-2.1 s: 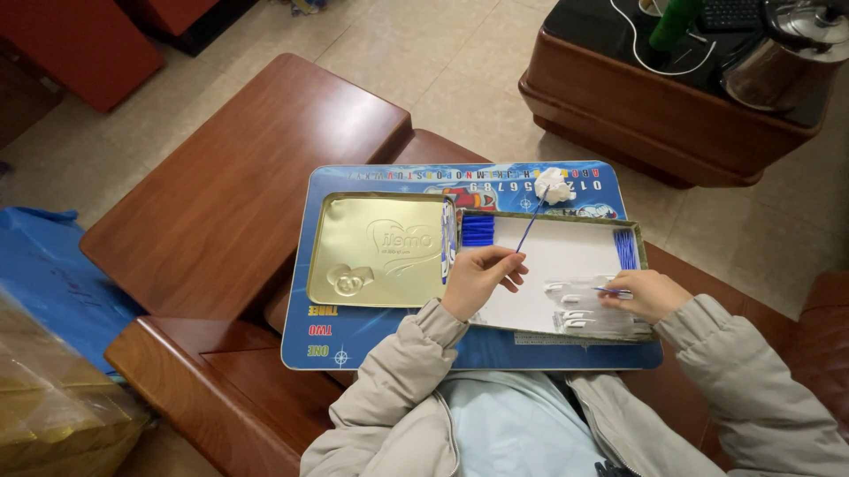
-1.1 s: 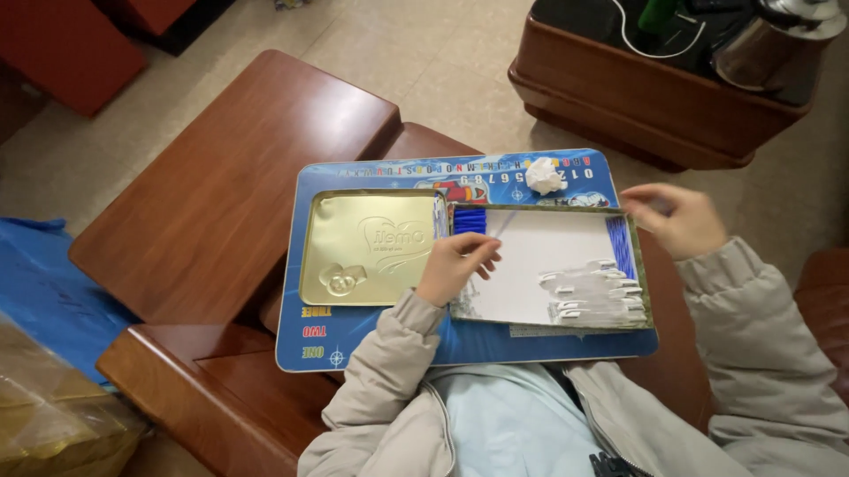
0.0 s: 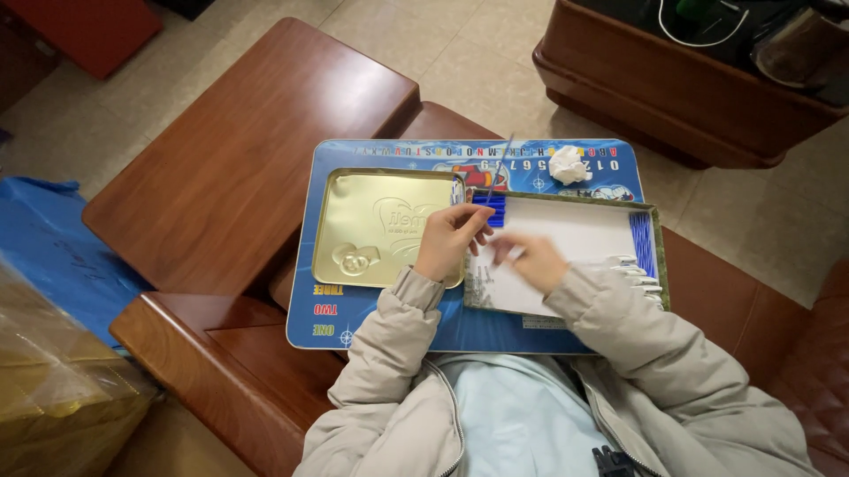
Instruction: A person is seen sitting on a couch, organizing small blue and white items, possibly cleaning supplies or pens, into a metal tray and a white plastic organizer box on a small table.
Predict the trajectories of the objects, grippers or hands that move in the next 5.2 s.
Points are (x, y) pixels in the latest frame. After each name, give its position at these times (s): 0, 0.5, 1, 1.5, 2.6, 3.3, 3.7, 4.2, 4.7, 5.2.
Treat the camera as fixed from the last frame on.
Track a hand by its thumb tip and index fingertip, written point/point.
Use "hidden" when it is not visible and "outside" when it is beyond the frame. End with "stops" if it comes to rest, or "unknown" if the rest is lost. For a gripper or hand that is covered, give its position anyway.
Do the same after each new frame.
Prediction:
thin blue ink refill (poking tool): (522, 265) (566, 241) (639, 239) (633, 239) (633, 239) (638, 239) (579, 282) (593, 277) (599, 262) (619, 258)
blue ink refill: (499, 172) (562, 227) (644, 242) hidden hidden hidden hidden hidden hidden hidden
clear click pen with white clip: hidden hidden hidden (459, 224) (449, 215) (444, 197) (533, 235) (540, 240) (549, 261) (556, 252)
left hand: (488, 212)/(492, 215) (549, 265)/(548, 265) (451, 210)/(450, 206) (444, 221)/(436, 219) (447, 239)/(435, 233) (448, 201)/(449, 187) (526, 238)/(538, 212) (544, 253)/(544, 230) (552, 266)/(551, 249) (556, 265)/(552, 243)
right hand: (498, 255)/(490, 245) (541, 234)/(538, 224) (638, 246)/(647, 230) (640, 243)/(646, 236) (634, 242)/(634, 235) (614, 237)/(602, 222) (559, 271)/(548, 255) (563, 263)/(550, 252) (581, 253)/(560, 258) (611, 243)/(580, 233)

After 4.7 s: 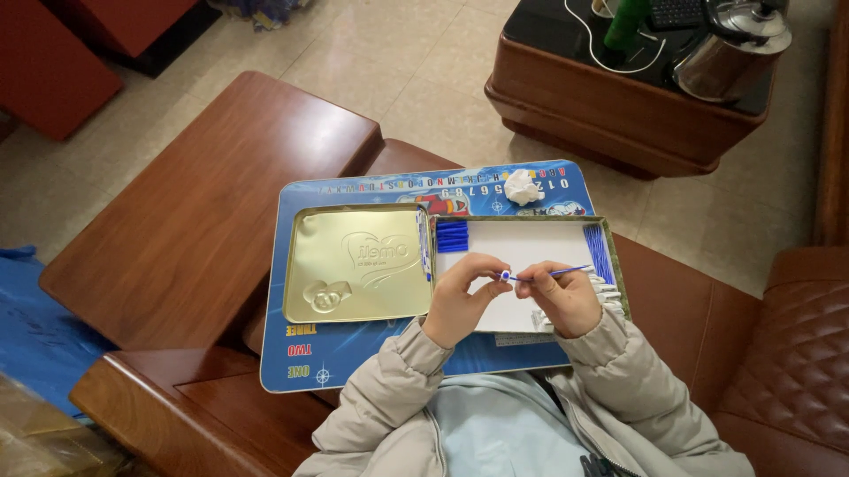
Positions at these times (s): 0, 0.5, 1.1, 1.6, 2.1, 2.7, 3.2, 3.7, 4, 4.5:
thin blue ink refill (poking tool): (554, 273) (570, 268) (599, 253) (470, 221) (457, 220) (485, 221) (524, 223) (575, 240) (571, 286) (563, 262)
clear click pen with white clip: (505, 277) (512, 268) (487, 295) (393, 245) (406, 241) (437, 230) (489, 232) (566, 243) (554, 285) (553, 286)
blue pen plunger: hidden hidden (562, 257) (456, 222) (453, 226) (453, 225) hidden hidden hidden hidden
blue ink refill: hidden hidden hidden hidden hidden hidden (479, 254) (481, 247) (474, 239) (511, 260)
left hand: (510, 281)/(506, 265) (514, 280)/(508, 260) (499, 287)/(508, 278) (395, 235)/(397, 220) (409, 238)/(411, 224) (416, 226)/(415, 210) (483, 268)/(486, 264) (481, 267)/(482, 262) (475, 259)/(476, 255) (494, 282)/(495, 276)
right hand: (537, 267)/(520, 274) (561, 255)/(533, 248) (582, 248)/(574, 254) (469, 225)/(470, 221) (463, 232)/(462, 222) (477, 258)/(473, 243) (489, 232)/(490, 224) (555, 249)/(548, 240) (565, 298)/(564, 288) (537, 267)/(526, 243)

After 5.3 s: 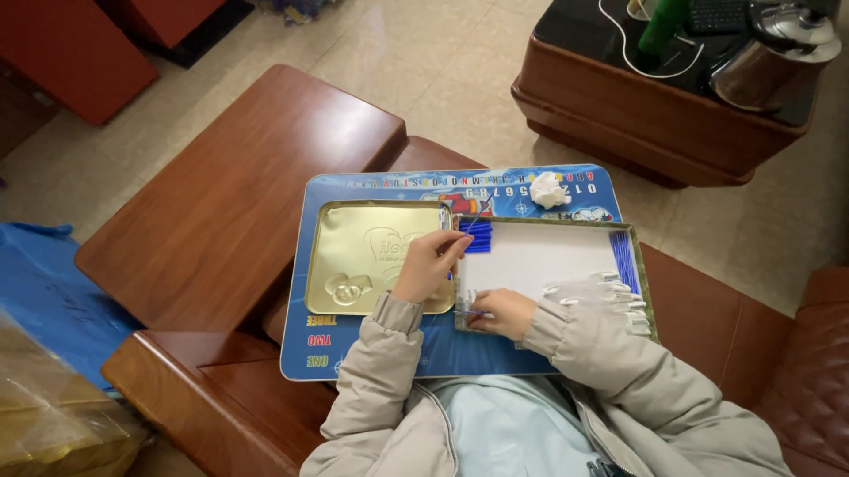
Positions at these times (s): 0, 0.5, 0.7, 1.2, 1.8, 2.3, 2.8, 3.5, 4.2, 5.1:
thin blue ink refill (poking tool): (478, 313) (518, 247) (552, 244) hidden hidden hidden hidden (568, 263) (583, 254) (550, 285)
blue ink refill: (472, 225) (502, 241) (536, 249) (621, 255) (622, 255) (624, 256) hidden hidden hidden hidden
clear click pen with white clip: hidden hidden hidden (445, 237) (445, 234) (438, 233) (467, 237) (533, 291) (513, 266) (503, 254)
left hand: (466, 239)/(468, 237) (487, 257)/(489, 255) (500, 269)/(505, 262) (450, 257)/(443, 241) (453, 256)/(436, 257) (439, 258)/(426, 260) (461, 242)/(458, 229) (523, 277)/(536, 267) (520, 265)/(515, 249) (514, 262)/(505, 256)
right hand: (468, 326)/(469, 321) (509, 254)/(499, 238) (537, 248)/(534, 241) (619, 251)/(630, 258) (611, 258)/(633, 240) (619, 253)/(639, 232) (573, 258)/(565, 237) (542, 273)/(538, 260) (567, 252)/(545, 250) (527, 275)/(518, 267)

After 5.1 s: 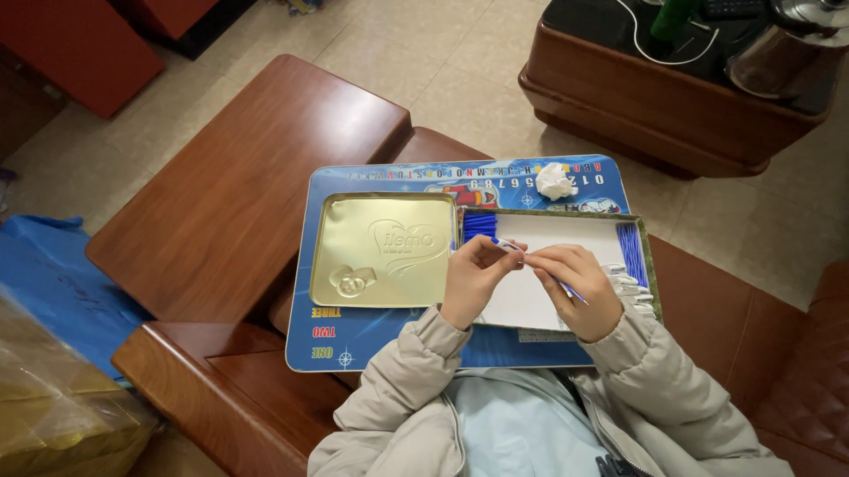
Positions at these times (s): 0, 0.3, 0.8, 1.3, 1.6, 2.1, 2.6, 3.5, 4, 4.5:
thin blue ink refill (poking tool): (557, 280) (582, 263) (589, 250) (630, 236) (552, 224) (480, 212) (520, 212) (650, 212) (603, 292) (596, 260)
clear click pen with white clip: (509, 248) (530, 266) (527, 269) (544, 329) (553, 349) (551, 353) (494, 236) (634, 214) (584, 285) (584, 285)
blue pen plunger: hidden hidden hidden (572, 241) (510, 225) (480, 220) (481, 220) hidden hidden hidden
blue ink refill: hidden hidden hidden hidden hidden hidden hidden (534, 245) (497, 229) (547, 260)
left hand: (520, 255)/(511, 249) (539, 276)/(532, 256) (538, 276)/(531, 253) (554, 321)/(563, 308) (556, 350)/(568, 338) (554, 355)/(567, 347) (478, 231)/(472, 215) (526, 271)/(529, 265) (498, 245)/(495, 238) (523, 273)/(523, 267)
right hand: (533, 269)/(524, 261) (556, 263)/(544, 264) (574, 251)/(549, 242) (599, 234)/(589, 226) (515, 227)/(514, 219) (488, 225)/(489, 215) (527, 247)/(517, 247) (624, 223)/(619, 208) (605, 314)/(604, 307) (563, 263)/(561, 243)

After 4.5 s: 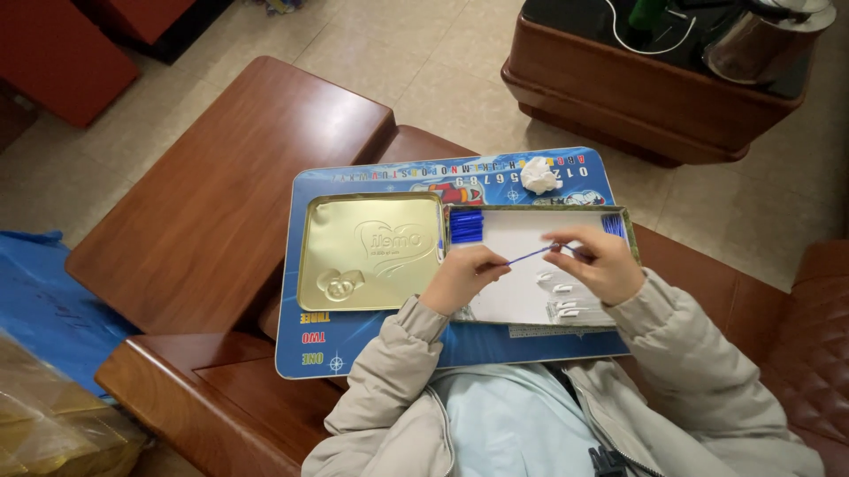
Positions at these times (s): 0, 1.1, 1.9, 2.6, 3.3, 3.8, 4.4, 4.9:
thin blue ink refill (poking tool): (578, 252) (510, 240) (498, 246) (491, 249) (505, 249) (517, 248) (503, 296) (504, 293)
blue ink refill: (531, 254) (491, 239) (620, 241) hidden hidden hidden hidden hidden
clear click pen with white clip: (439, 238) (439, 238) (439, 238) (439, 235) (433, 230) (433, 229) (433, 230) (422, 227)
left hand: (508, 268)/(508, 262) (477, 261)/(477, 256) (444, 254)/(427, 259) (445, 256)/(429, 256) (432, 255)/(421, 253) (435, 255)/(422, 254) (437, 259)/(423, 254) (419, 253)/(410, 252)
right hand: (547, 257)/(544, 236) (501, 242)/(492, 238) (612, 241)/(625, 240) (496, 257)/(504, 251) (501, 253)/(506, 246) (525, 264)/(535, 261) (522, 306)/(511, 301) (512, 302)/(512, 297)

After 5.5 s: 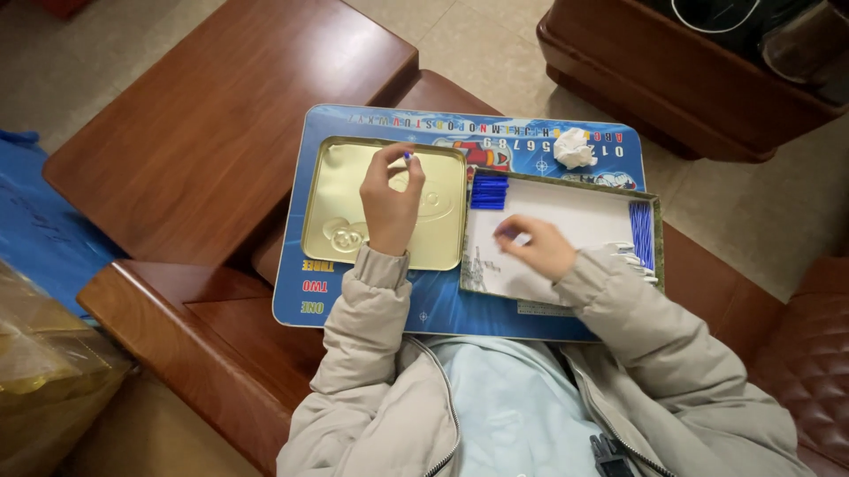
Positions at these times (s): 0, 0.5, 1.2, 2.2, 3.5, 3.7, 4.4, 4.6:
thin blue ink refill (poking tool): (505, 235) (563, 229) (557, 233) hidden (643, 198) hidden hidden hidden
clear click pen with white clip: (409, 159) (495, 191) (510, 199) (523, 206) (525, 236) (498, 210) (466, 196) (467, 189)
blue pen plunger: hidden hidden hidden hidden (613, 225) (617, 168) (498, 176) (499, 178)
left hand: (414, 159)/(409, 148) (492, 185)/(488, 174) (512, 200)/(505, 185) (527, 216)/(525, 191) (537, 241)/(543, 222) (503, 207)/(510, 190) (476, 187)/(474, 155) (470, 183)/(472, 151)
right hand: (497, 242)/(496, 232) (539, 222)/(528, 212) (535, 218)/(527, 209) outside (590, 194)/(586, 190) (592, 171)/(596, 157) (502, 177)/(503, 167) (517, 158)/(523, 160)

